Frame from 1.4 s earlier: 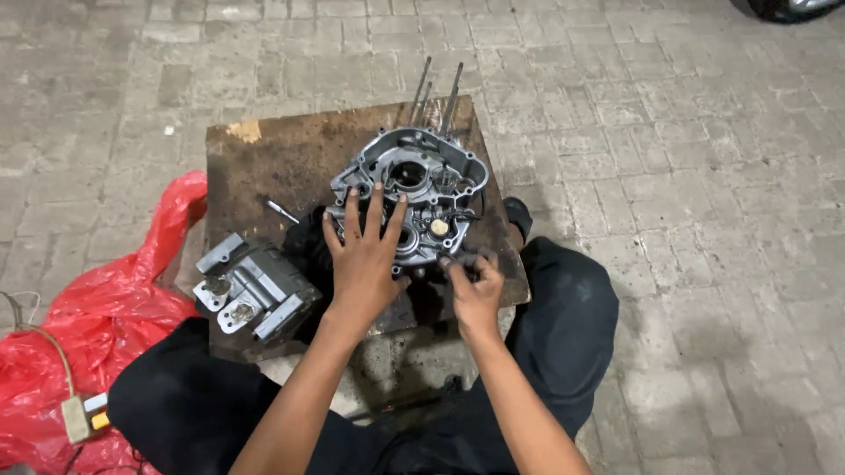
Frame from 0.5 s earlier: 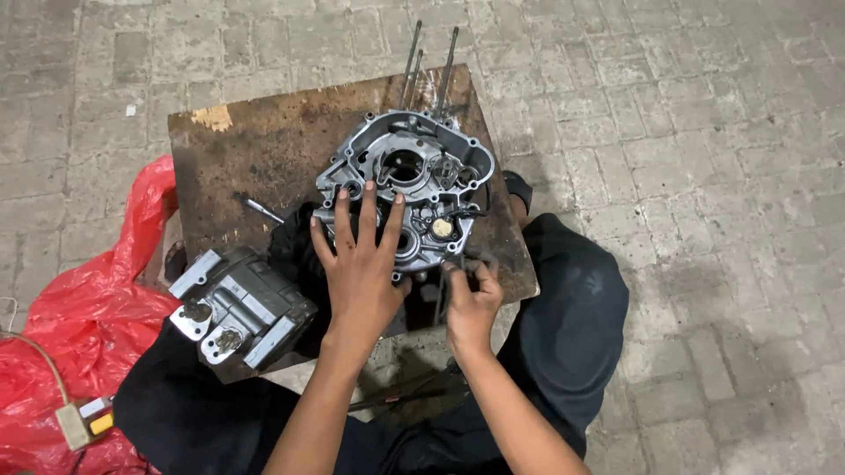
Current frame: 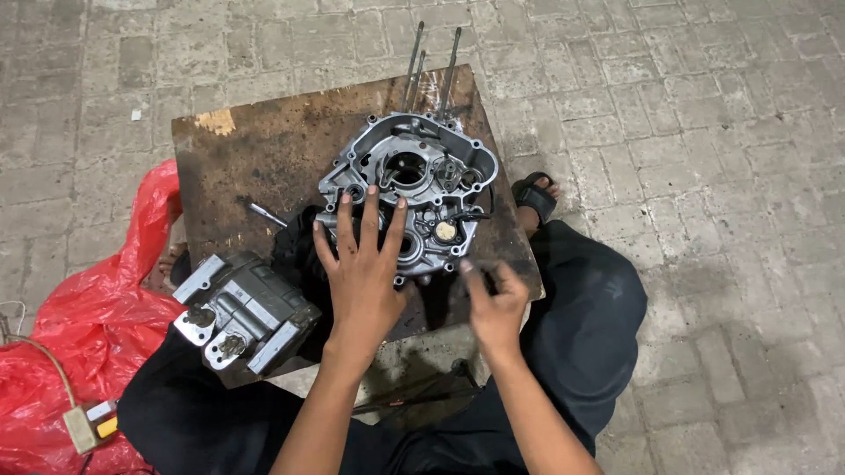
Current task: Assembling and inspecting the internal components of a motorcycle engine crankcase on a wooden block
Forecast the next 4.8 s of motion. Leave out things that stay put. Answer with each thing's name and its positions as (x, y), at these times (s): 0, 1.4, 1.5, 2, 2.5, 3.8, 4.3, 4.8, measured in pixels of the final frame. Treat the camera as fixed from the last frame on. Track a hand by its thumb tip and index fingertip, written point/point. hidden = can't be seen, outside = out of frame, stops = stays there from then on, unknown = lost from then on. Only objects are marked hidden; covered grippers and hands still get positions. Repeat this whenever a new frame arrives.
small flat dark scraping tool: (486, 278) (467, 276) (472, 269) (479, 285) (426, 230) hidden hidden (462, 284)
left hand: (402, 287)/(402, 202) (401, 289)/(399, 205) (400, 288)/(398, 206) (421, 285)/(374, 220) (424, 280)/(341, 230) (418, 284)/(343, 245) (418, 285)/(349, 237) (420, 286)/(348, 238)
right hand: (464, 267)/(467, 275) (468, 246)/(467, 264) (470, 244)/(471, 259) (469, 268)/(466, 281) (406, 245)/(413, 239) (364, 270)/(378, 225) (374, 264)/(383, 239) (434, 295)/(440, 292)

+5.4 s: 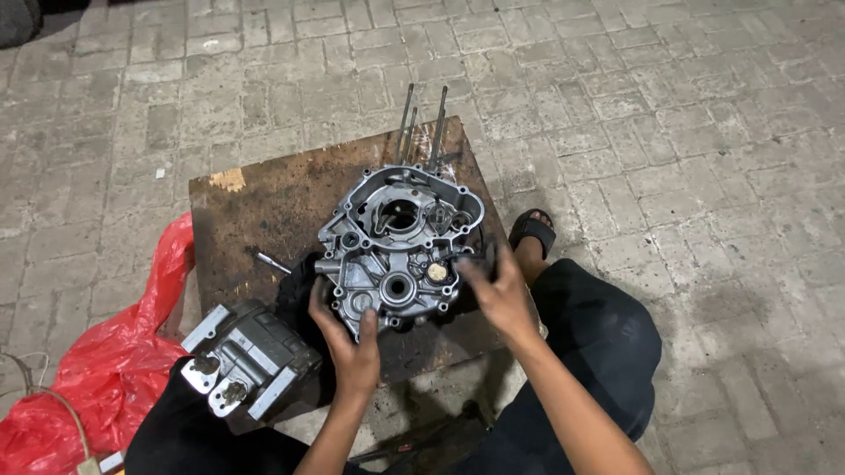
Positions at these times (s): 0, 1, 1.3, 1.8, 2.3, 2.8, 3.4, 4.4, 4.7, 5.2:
silver engine crankcase with long studs: (400, 247) (421, 242) (409, 247) (421, 258) (415, 260) (414, 255) (415, 260) (415, 258) (409, 257) (403, 254)
small flat dark scraping tool: (486, 263) hidden hidden (518, 283) (497, 257) (487, 253) (483, 260) (499, 252) (495, 251) (476, 237)
left hand: (373, 309)/(320, 280) (388, 270)/(355, 242) (382, 272)/(351, 231) (406, 281)/(378, 230) (413, 285)/(388, 231) (420, 288)/(394, 232) (416, 287)/(395, 230) (417, 291)/(400, 230) (413, 288)/(393, 226) (381, 288)/(335, 223)
right hand: (460, 263)/(502, 243) (465, 284)/(465, 265) (444, 314)/(440, 317) (533, 273)/(523, 304) (487, 262)/(499, 255) (487, 265)/(492, 258) (504, 267)/(497, 260) (479, 266)/(529, 217) (482, 260)/(527, 216) (469, 247)/(498, 209)

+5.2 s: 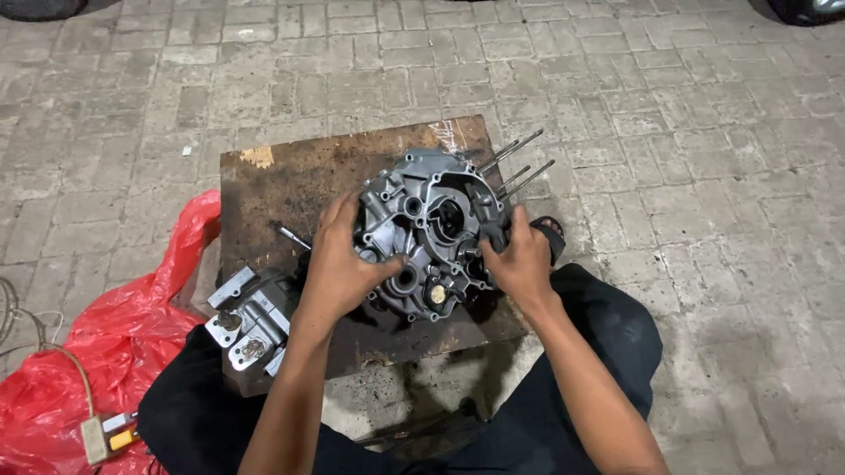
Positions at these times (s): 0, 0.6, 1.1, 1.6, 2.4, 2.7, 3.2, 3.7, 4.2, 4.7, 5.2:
silver engine crankcase with long studs: (425, 232) (412, 230) (413, 220) (415, 217) (412, 218) (411, 220) (412, 218) (410, 217) (410, 217) (407, 224) (409, 227)
small flat dark scraping tool: (492, 228) (483, 199) (481, 160) (484, 287) (474, 281) (472, 291) (480, 286) (481, 275) (474, 290) (475, 295) (489, 306)
left hand: (402, 261)/(364, 198) (395, 246)/(332, 208) (401, 255)/(349, 222) (458, 283)/(420, 226) (455, 269)/(417, 226) (456, 268)/(418, 225) (456, 269)/(416, 225) (456, 268)/(417, 225) (406, 248)/(412, 218) (385, 242)/(390, 226) (392, 239)/(397, 230)
right hand: (485, 237)/(516, 203) (474, 209)/(486, 195) (464, 163)/(477, 160) (467, 289)/(469, 285) (474, 258)/(475, 270) (471, 273)/(473, 282) (473, 271)/(474, 281) (480, 257)/(479, 256) (463, 271)/(467, 282) (473, 278)/(470, 289) (470, 289)/(472, 297)

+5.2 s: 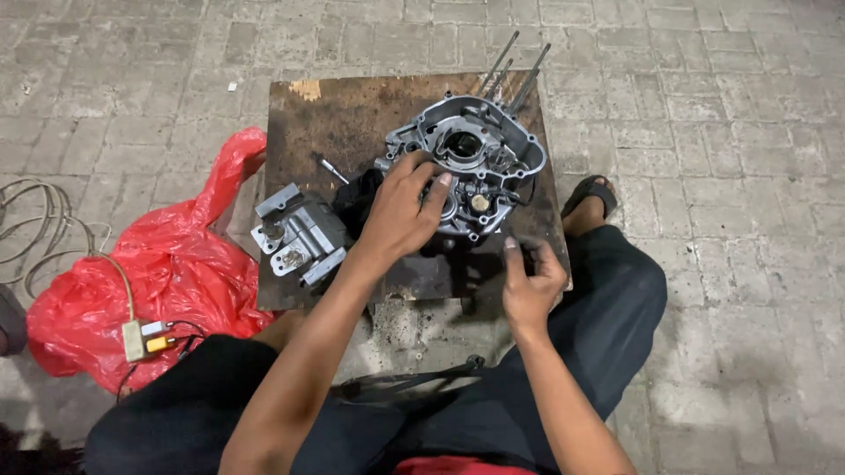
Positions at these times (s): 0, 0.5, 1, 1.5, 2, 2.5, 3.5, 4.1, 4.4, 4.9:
silver engine crankcase with long studs: (461, 169) (465, 166) (478, 175) (478, 162) (473, 165) stops
small flat dark scraping tool: (526, 259) (496, 282) (513, 222) (513, 203) (490, 190) (486, 192) (560, 192) (524, 183) (512, 179) (515, 178)
left hand: (444, 177)/(447, 172) (443, 192)/(454, 174) (436, 188)/(453, 184) (430, 213)/(430, 159) (424, 244)/(431, 158) (421, 240)/(429, 154) (424, 245)/(422, 147) (424, 248)/(425, 148) (424, 247)/(423, 148) (425, 245)/(422, 142)
right hand: (510, 240)/(510, 248) (483, 278)/(482, 273) (495, 221)/(494, 230) (490, 197)/(495, 205) (468, 195)/(477, 201) (461, 203)/(472, 208) (563, 181)/(561, 178) (517, 198)/(514, 186) (512, 192)/(509, 171) (512, 189)/(504, 174)

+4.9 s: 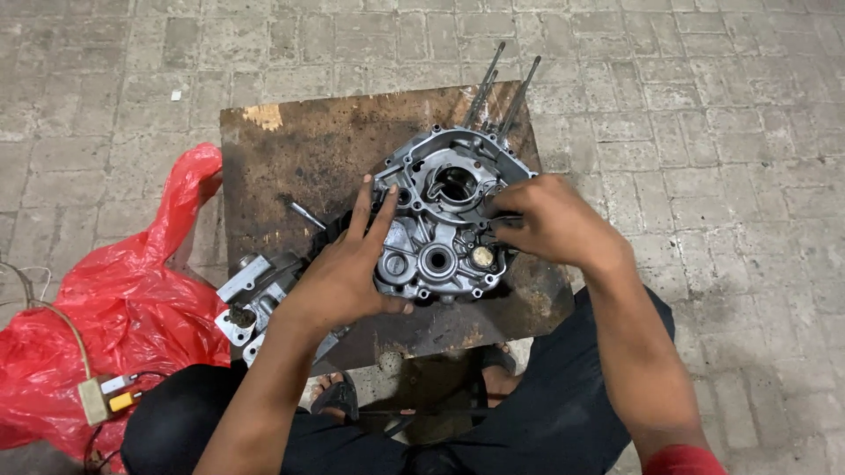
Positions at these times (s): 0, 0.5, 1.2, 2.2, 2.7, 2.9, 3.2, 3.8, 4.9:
silver engine crankcase with long studs: (449, 215) (457, 220) (444, 222) (439, 211) (437, 211) (438, 210) (436, 214) stops
small flat dark scraping tool: (502, 220) (520, 226) (520, 177) (553, 147) (538, 255) (533, 258) (531, 238) (520, 216) (520, 229)
left hand: (406, 306)/(396, 185) (409, 294)/(385, 198) (390, 305)/(378, 210) (411, 301)/(373, 231) (427, 319)/(393, 211) (433, 319)/(394, 212) (448, 317)/(395, 216) (433, 319)/(389, 214) (425, 324)/(395, 214)
right hand: (500, 234)/(489, 216) (502, 225)/(506, 221) (532, 162)/(533, 165) (560, 129)/(549, 138) (520, 245)/(522, 247) (515, 251)/(515, 246) (514, 232)/(516, 223) (497, 216)/(509, 219) (508, 232)/(507, 228)

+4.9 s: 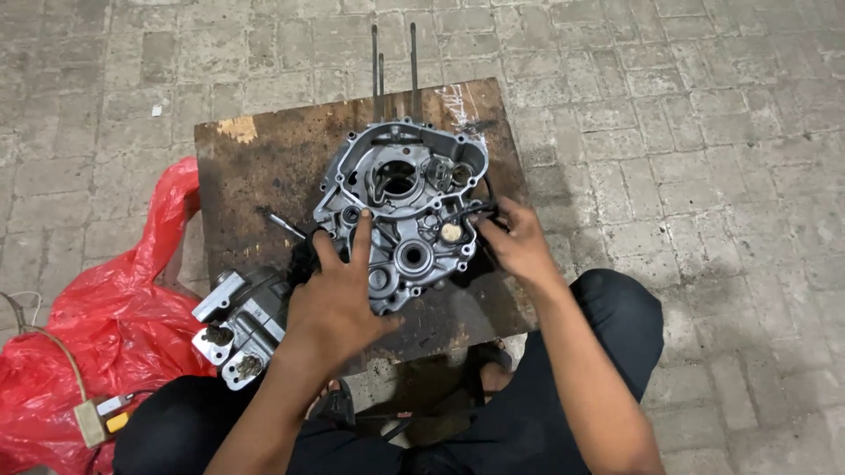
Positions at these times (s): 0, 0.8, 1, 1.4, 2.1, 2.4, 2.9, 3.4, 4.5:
small flat dark scraping tool: (491, 215) (495, 217) (495, 228) (496, 243) (488, 216) (491, 238) (491, 224) (494, 217) (496, 212)
left hand: (399, 318)/(359, 211) (408, 318)/(362, 212) (422, 308)/(377, 209) (415, 304)/(451, 233) (413, 285)/(448, 233) (412, 287)/(445, 236) stops
right hand: (479, 219)/(479, 215) (482, 212)/(472, 216) (473, 232)/(468, 212) (483, 241)/(487, 266) (474, 214)/(484, 247) (484, 234)/(492, 265) (476, 232)/(480, 228) (476, 216)/(468, 219) (475, 209)/(470, 214)

